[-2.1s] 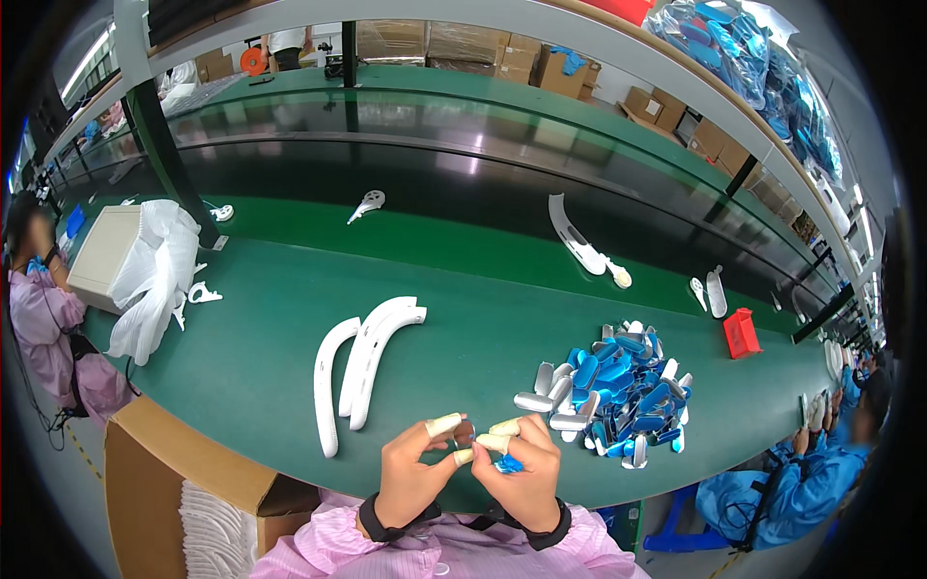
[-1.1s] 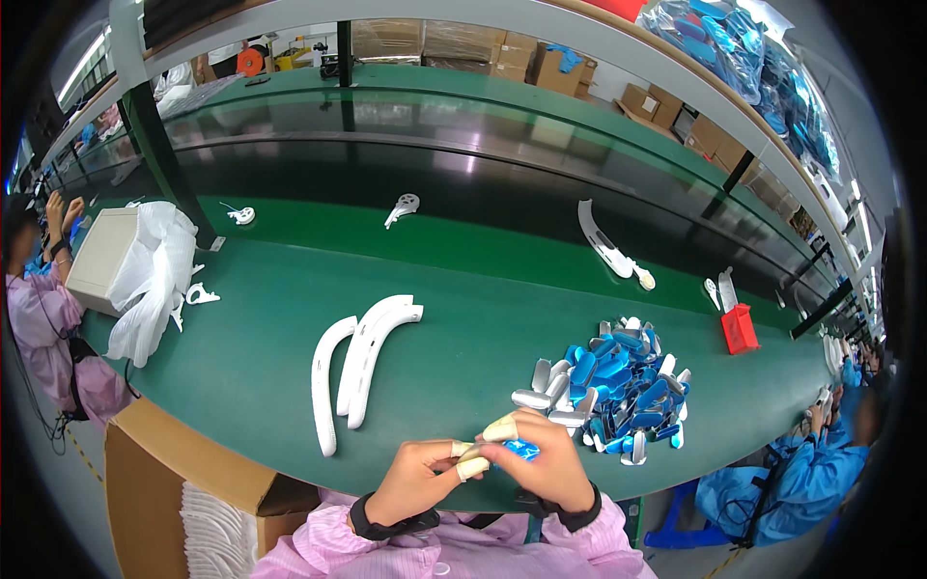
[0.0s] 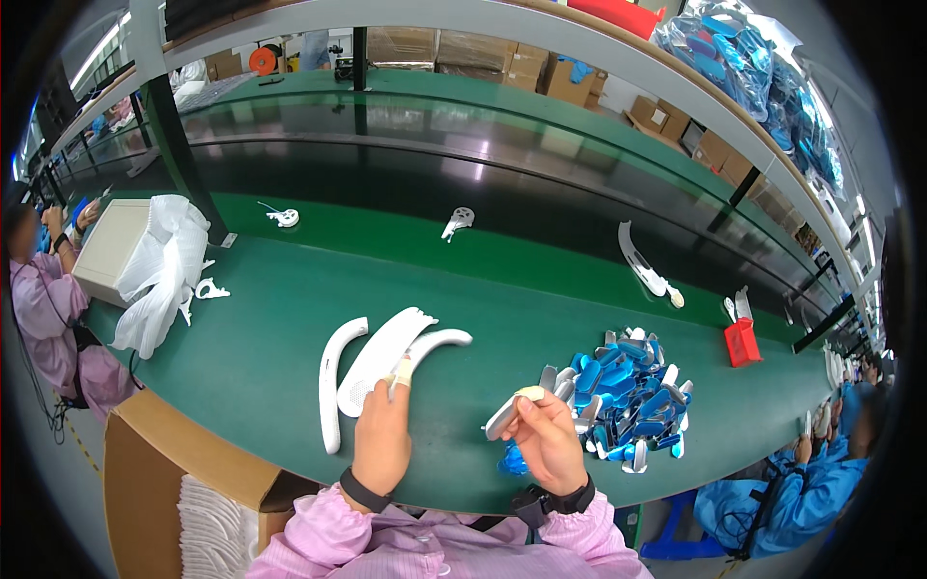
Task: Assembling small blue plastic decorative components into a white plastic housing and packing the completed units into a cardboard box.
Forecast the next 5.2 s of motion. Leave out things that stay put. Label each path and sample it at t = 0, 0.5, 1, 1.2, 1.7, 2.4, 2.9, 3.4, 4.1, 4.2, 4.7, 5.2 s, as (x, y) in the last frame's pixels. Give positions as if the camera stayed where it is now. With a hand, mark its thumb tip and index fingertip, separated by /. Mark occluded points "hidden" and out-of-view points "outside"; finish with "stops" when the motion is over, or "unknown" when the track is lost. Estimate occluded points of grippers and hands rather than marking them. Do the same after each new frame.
white curved plastic housing: (414, 355) (474, 407) (468, 418) (477, 420) (441, 361) (691, 278) stops
white curved plastic housing: (378, 356) (378, 356) (378, 356) (378, 356) (378, 356) (403, 363) (396, 377) stops
small oval insert: (504, 415) (477, 432) (471, 437) (478, 436) (438, 367) (691, 281) stops
small oval insert: hidden hidden hidden hidden hidden (528, 407) (479, 430) (486, 445) (485, 448) (487, 447) (483, 448) (480, 454)
left hand: (394, 418)/(404, 368) (439, 467)/(435, 388) (457, 466)/(443, 392) (465, 465)/(449, 393) (429, 414)/(411, 362) (384, 416)/(374, 374) (477, 460)/(477, 410) (472, 466)/(485, 434) (478, 465)/(485, 454) (476, 473)/(478, 465) (431, 424)/(440, 407) (472, 462)/(473, 454)
right hand: (525, 401)/(514, 401) (488, 418)/(485, 409) (484, 426)/(486, 414) (491, 416)/(502, 385) (470, 424)/(464, 392) (530, 403)/(536, 399) (479, 449)/(484, 443) (494, 452)/(497, 445) (501, 448)/(498, 432) (503, 437)/(491, 434) (501, 429)/(487, 439) (484, 463)/(483, 455)

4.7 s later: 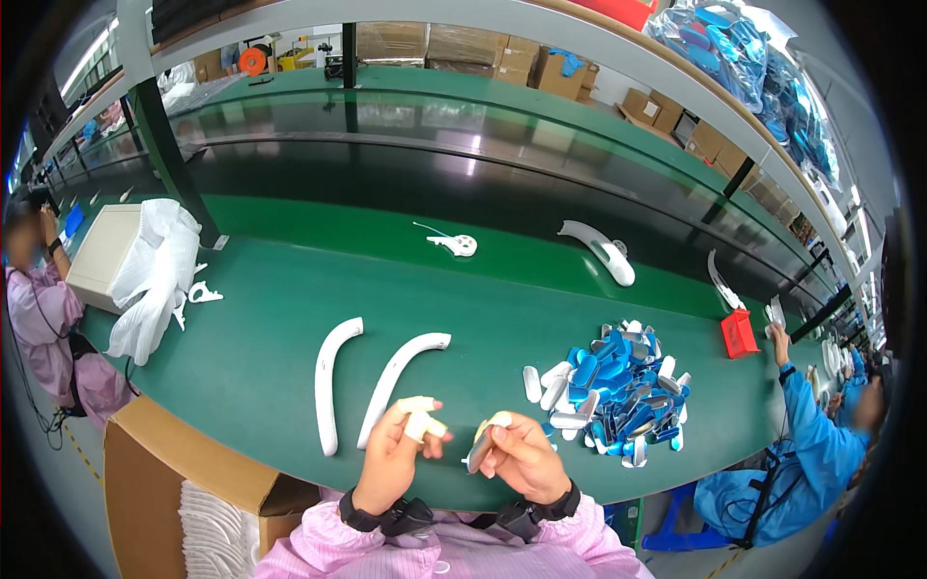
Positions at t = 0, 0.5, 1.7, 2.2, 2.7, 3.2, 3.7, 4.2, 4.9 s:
white curved plastic housing: (390, 376) (390, 376) (458, 401) (451, 403) (439, 383) (515, 234) stops
white curved plastic housing: (324, 381) (324, 381) (324, 381) (324, 381) (324, 381) (327, 370) (406, 374) (402, 387) (402, 387)
small oval insert: (479, 449) (476, 455) (467, 421) (453, 420) (441, 395) (518, 232) stops
small oval insert: hidden hidden hidden hidden hidden (529, 384) (516, 382) (477, 438) (480, 442)
left hand: (426, 424)/(435, 407) (469, 461)/(469, 453) (436, 464)/(420, 380) (450, 449)/(430, 394) (434, 430)/(419, 382) (346, 413)/(336, 379) (438, 433)/(422, 390) (481, 468)/(482, 424) (473, 453)/(475, 440)
right hand: (498, 427)/(484, 437) (481, 462)/(480, 453) (483, 411)/(481, 402) (472, 407)/(495, 375) (452, 436)/(446, 398) (525, 344)/(539, 320) (511, 379)/(517, 377) (469, 457)/(476, 452) (483, 454)/(487, 444)

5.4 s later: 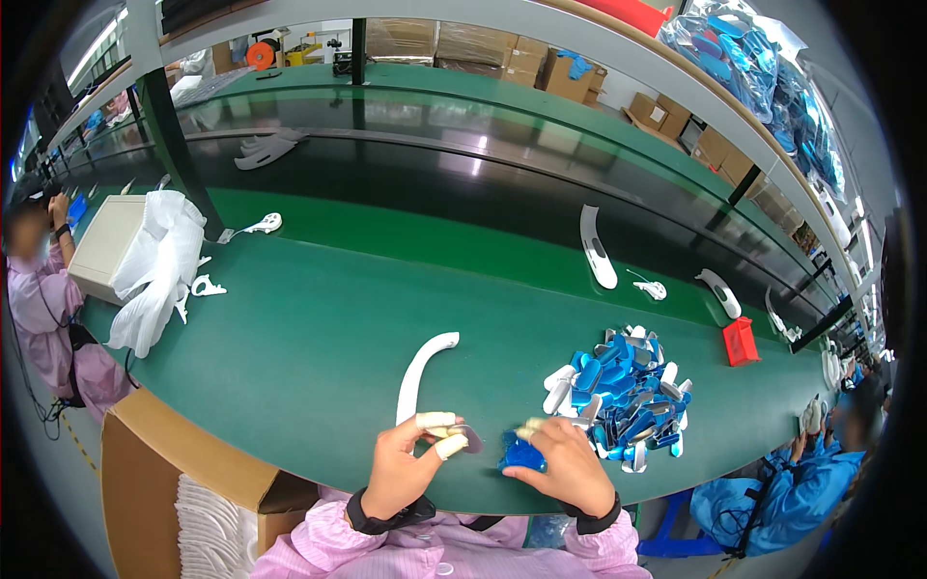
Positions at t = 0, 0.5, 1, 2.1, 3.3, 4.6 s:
white curved plastic housing: (410, 386) (410, 386) (410, 386) (459, 406) (462, 405) hidden
small oval insert: (466, 437) (483, 433) (488, 432) (471, 423) (463, 418) hidden
left hand: (460, 441)/(451, 427) (458, 442)/(465, 434) (453, 433)/(451, 422) (429, 443)/(411, 378) (445, 460)/(421, 386) outside
right hand: (515, 460)/(523, 430) (487, 443)/(479, 435) (490, 441)/(484, 438) (477, 426)/(478, 422) (472, 401)/(462, 388) (369, 475)/(329, 441)

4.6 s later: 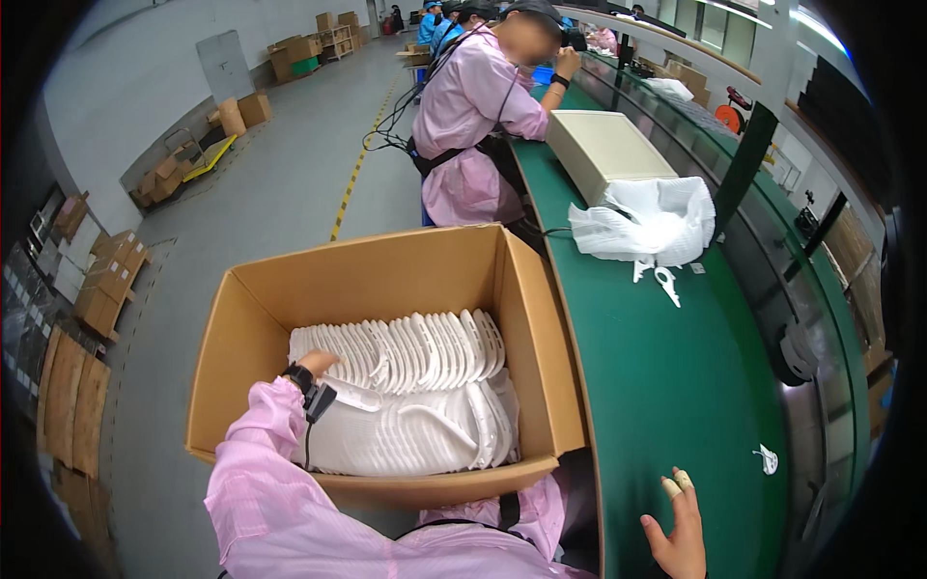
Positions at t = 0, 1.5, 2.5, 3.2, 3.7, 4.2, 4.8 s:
left hand: (348, 363)/(336, 357) (395, 422)/(403, 419) (404, 466)/(415, 458) (428, 430)/(447, 408) (420, 439)/(429, 430) (434, 426)/(428, 422) (416, 427)/(433, 420)
right hand: (655, 517)/(672, 479) (555, 454)/(554, 430) stops

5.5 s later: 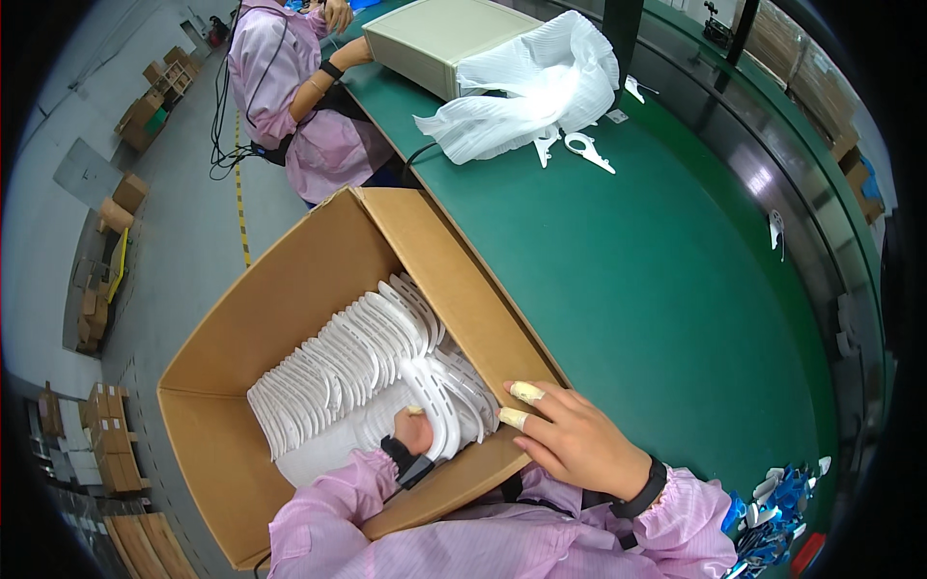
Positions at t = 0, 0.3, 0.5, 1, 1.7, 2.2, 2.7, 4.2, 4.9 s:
bunch of white curved housings: (442, 402) (449, 398) (458, 402) (466, 401) (515, 340) (704, 408) (768, 421) (761, 401) (761, 401)
white curved plastic housing: hidden hidden hidden hidden hidden (690, 408) (720, 418) (711, 417) (711, 417)
small oval insert: hidden hidden hidden hidden hidden hidden hidden (723, 478) (729, 504)
left hand: (417, 408)/(440, 401) (433, 410)/(431, 399) (429, 411)/(436, 377) (443, 395)/(461, 379) (514, 434)/(520, 380) (676, 426)/(685, 364) (754, 472)/(778, 425) (711, 482)/(723, 471) (709, 521)/(699, 513)
right hand: (524, 441)/(511, 417) (524, 443)/(511, 418) (523, 442)/(511, 417) (520, 443)/(508, 416) (542, 534)/(605, 444) (667, 454)/(716, 425) (749, 485)/(752, 469) (722, 511)/(733, 507) (737, 492)/(726, 493)

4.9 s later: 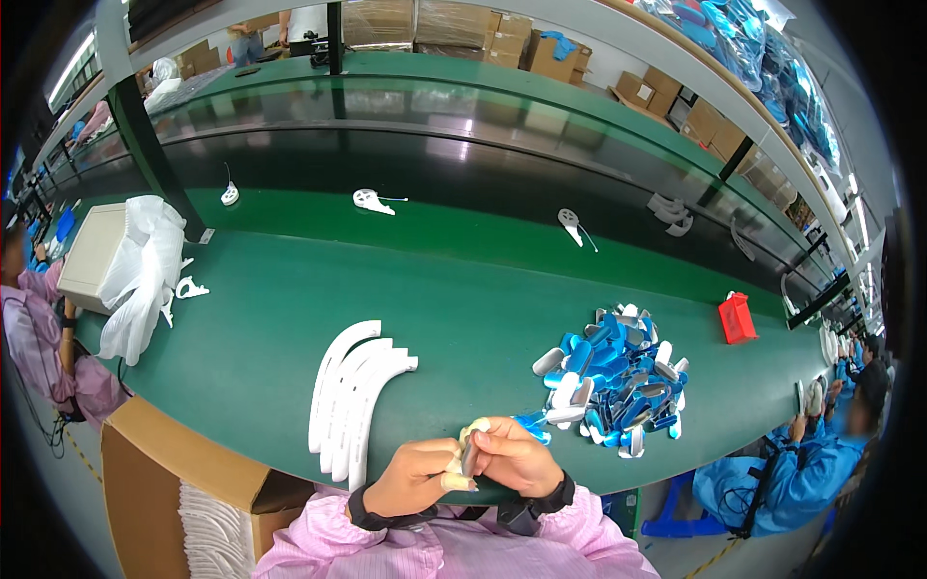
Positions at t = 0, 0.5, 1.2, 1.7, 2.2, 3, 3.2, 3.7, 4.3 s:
white curved plastic housing: (365, 405) (363, 404) (377, 395) (428, 425) (418, 433) (403, 405) (422, 346) (509, 217) (509, 217)
small oval insert: (469, 453) (503, 413) (445, 435) (437, 440) (424, 447) (472, 327) (484, 295) (512, 218) (512, 218)
small oval insert: hidden hidden hidden hidden hidden hidden hidden (539, 369) (463, 425)
left hand: (472, 478)/(457, 478) (377, 439)/(353, 393) (385, 440)/(342, 380) (415, 447)/(398, 384) (414, 440)/(406, 390) (429, 446)/(395, 369) (402, 428)/(384, 375) (350, 433)/(379, 396) (466, 461)/(458, 413)
right hand: (483, 431)/(468, 443) (522, 396)/(507, 398) (463, 421)/(457, 401) (449, 429)/(443, 405) (438, 442)/(433, 418) (440, 440)/(440, 401) (470, 392)/(463, 370) (546, 369)/(540, 360) (457, 440)/(465, 435)

